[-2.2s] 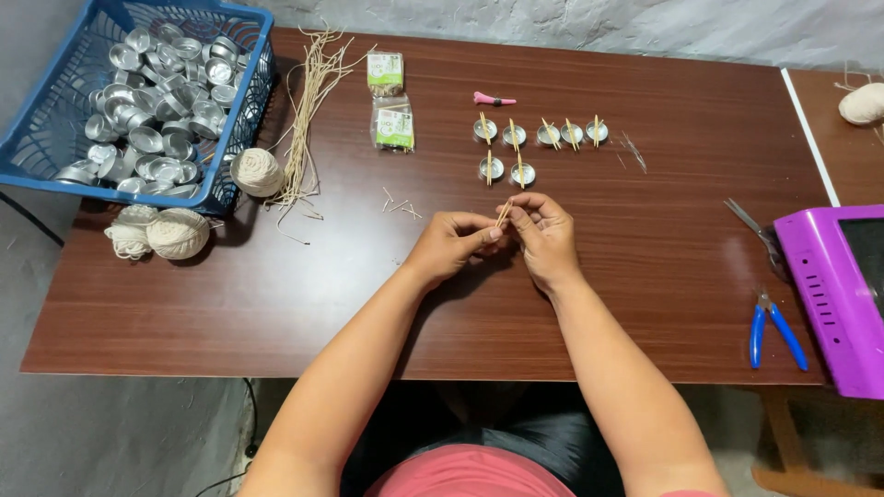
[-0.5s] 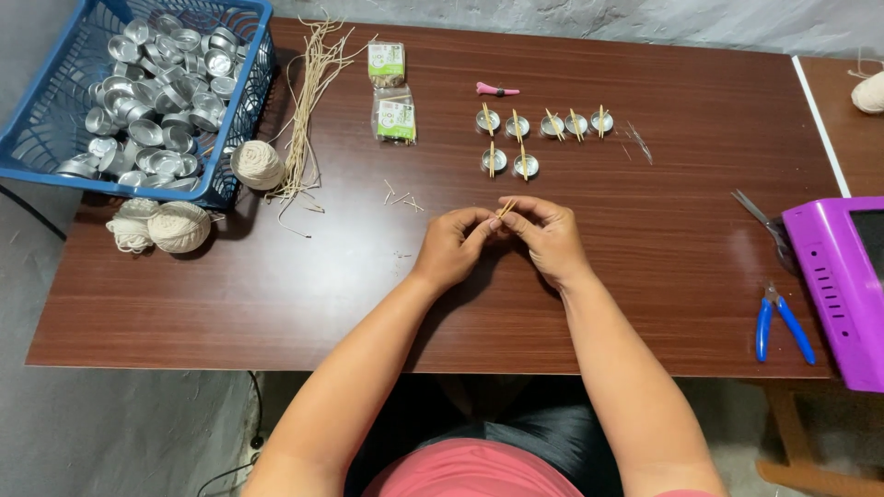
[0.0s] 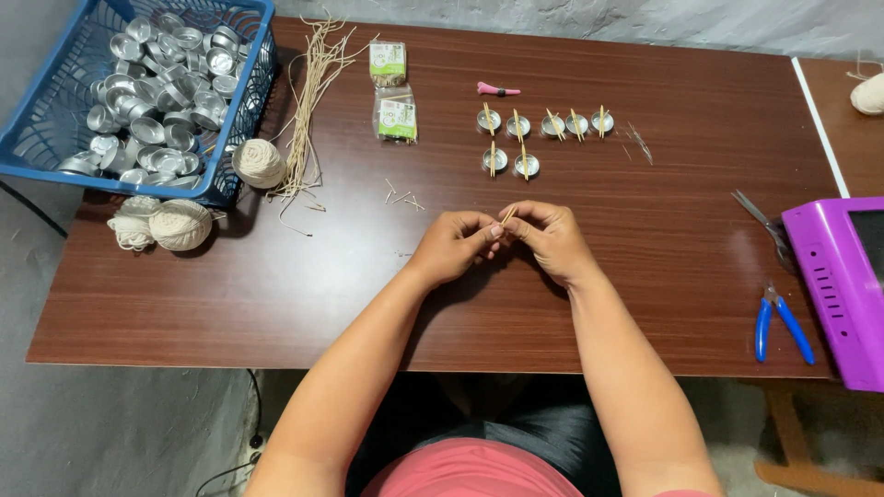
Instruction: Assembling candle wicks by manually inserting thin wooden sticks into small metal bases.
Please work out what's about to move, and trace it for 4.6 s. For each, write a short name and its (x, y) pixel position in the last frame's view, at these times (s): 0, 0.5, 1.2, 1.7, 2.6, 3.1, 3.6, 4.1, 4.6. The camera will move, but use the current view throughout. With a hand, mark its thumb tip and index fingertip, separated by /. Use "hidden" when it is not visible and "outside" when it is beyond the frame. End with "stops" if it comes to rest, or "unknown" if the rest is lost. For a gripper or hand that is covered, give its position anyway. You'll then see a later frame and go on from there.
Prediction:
right hand: (498, 220)/(496, 216) (496, 222)/(494, 227) (499, 228)/(498, 232) (507, 223)/(503, 206) (599, 261)/(589, 242) (546, 374)/(568, 322) (562, 377)/(554, 374) (567, 258)/(565, 250) (506, 222)/(501, 215)

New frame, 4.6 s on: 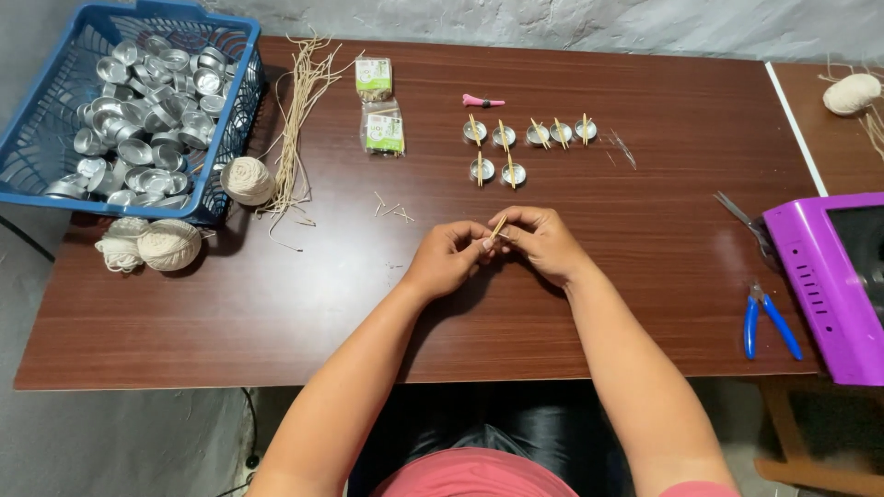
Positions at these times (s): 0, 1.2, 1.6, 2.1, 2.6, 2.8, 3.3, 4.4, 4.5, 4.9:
pair of thin wooden sticks with a wick: (496, 231) (496, 225) (491, 219) (501, 239) (518, 250) (504, 228) (493, 224) stops
left hand: (492, 241)/(497, 240) (487, 235)/(495, 217) (482, 230)/(488, 215) (479, 250)/(498, 236) (493, 255)/(510, 246) (487, 237)/(497, 226) (479, 234)/(489, 222) (485, 231)/(494, 220) stops
right hand: (496, 231)/(490, 224) (497, 230)/(500, 206) (504, 227)/(509, 205) (505, 232)/(500, 222) (511, 240)/(505, 223) (505, 232)/(508, 210) (497, 226)/(497, 216) (506, 223)/(517, 199) (501, 225)/(514, 201) (501, 228)/(516, 198)

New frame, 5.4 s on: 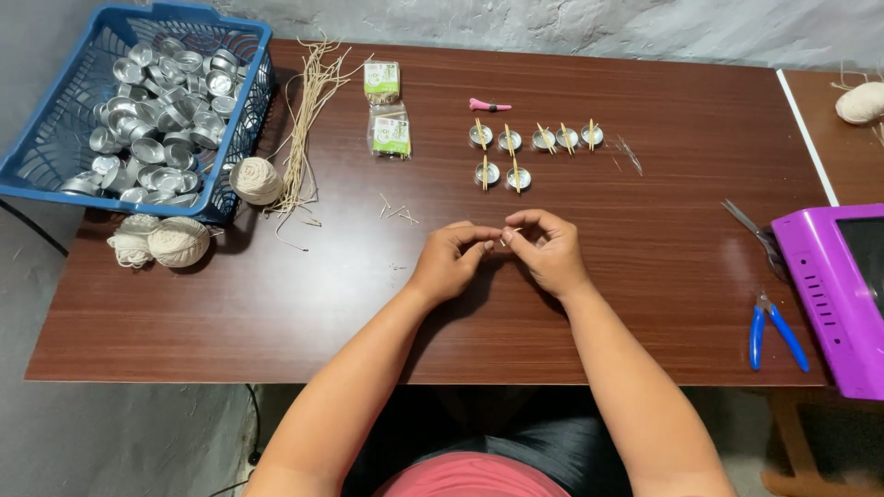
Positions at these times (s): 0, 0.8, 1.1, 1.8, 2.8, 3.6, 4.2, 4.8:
left hand: (490, 242)/(501, 233) (492, 248)/(487, 227) (495, 251)/(489, 233) (499, 255)/(491, 242) (493, 247)/(480, 238) (484, 238)/(469, 235) (501, 253)/(505, 252) (499, 256)/(506, 255)
right hand: (504, 233)/(508, 217) (518, 240)/(495, 234) (514, 245)/(497, 240) (518, 248)/(507, 241) (506, 242)/(502, 235) (512, 226)/(507, 214) (509, 230)/(508, 236) (499, 234)/(498, 239)

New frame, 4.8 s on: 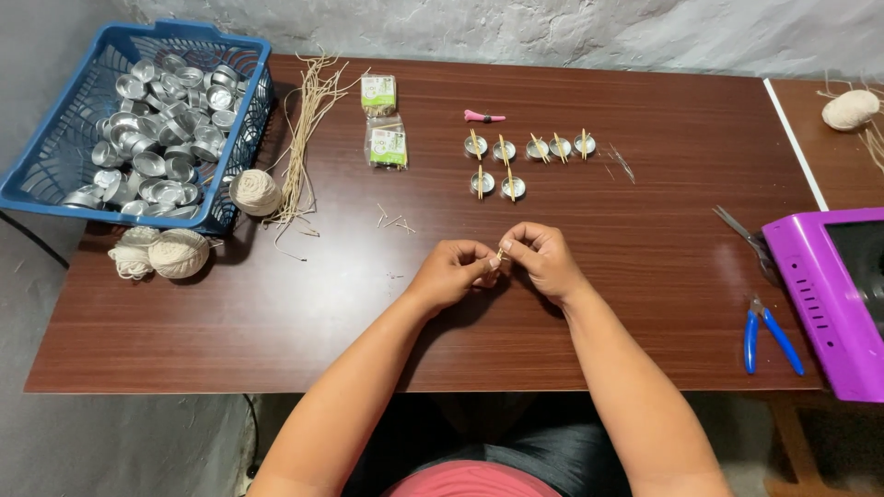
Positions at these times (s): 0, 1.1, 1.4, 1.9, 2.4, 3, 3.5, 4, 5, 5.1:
pair of thin wooden sticks with a wick: (500, 254) (481, 226) (485, 230) (491, 240) (490, 244) (489, 247) (482, 236) (480, 234) (489, 221) (489, 221)
left hand: (496, 264)/(503, 263) (481, 235)/(485, 235) (485, 236)/(486, 236) (491, 245)/(491, 240) (485, 252)/(487, 245) (483, 252)/(485, 247) (483, 243)/(482, 237) (485, 240)/(485, 239) (171, 171)/(166, 169) (174, 177)/(151, 168)
right hand: (496, 242)/(495, 247) (493, 242)/(495, 239) (485, 249)/(486, 244) (490, 254)/(492, 252) (505, 239)/(502, 230) (494, 237)/(491, 236) (483, 248)/(479, 246) (481, 247)/(475, 251) (488, 239)/(487, 246) (489, 240)/(486, 247)

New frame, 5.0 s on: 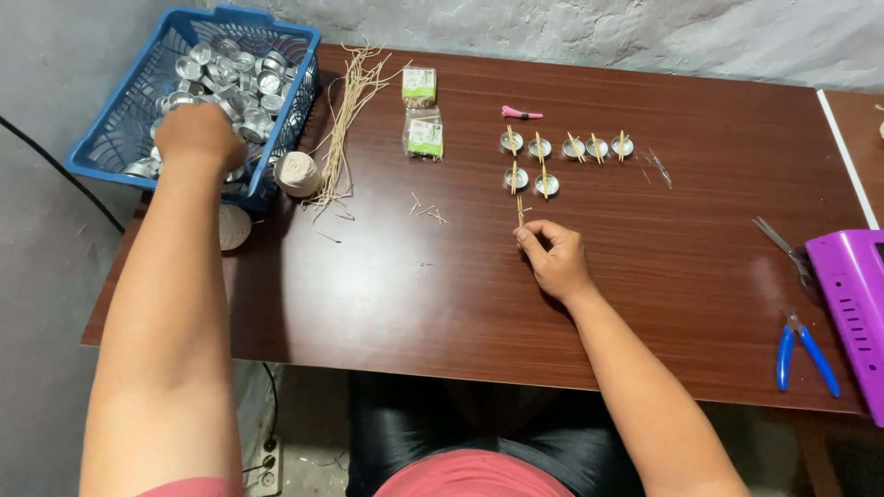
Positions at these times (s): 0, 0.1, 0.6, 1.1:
pair of thin wooden sticks with a wick: (521, 214) (521, 215) (520, 215) (591, 188)
left hand: (221, 147)/(216, 145) (223, 154)/(203, 144) (213, 128)/(197, 133) (508, 177)/(517, 168)
right hand: (519, 232)/(517, 239) (520, 233)/(516, 240) (519, 234)/(517, 241) (581, 204)/(573, 205)

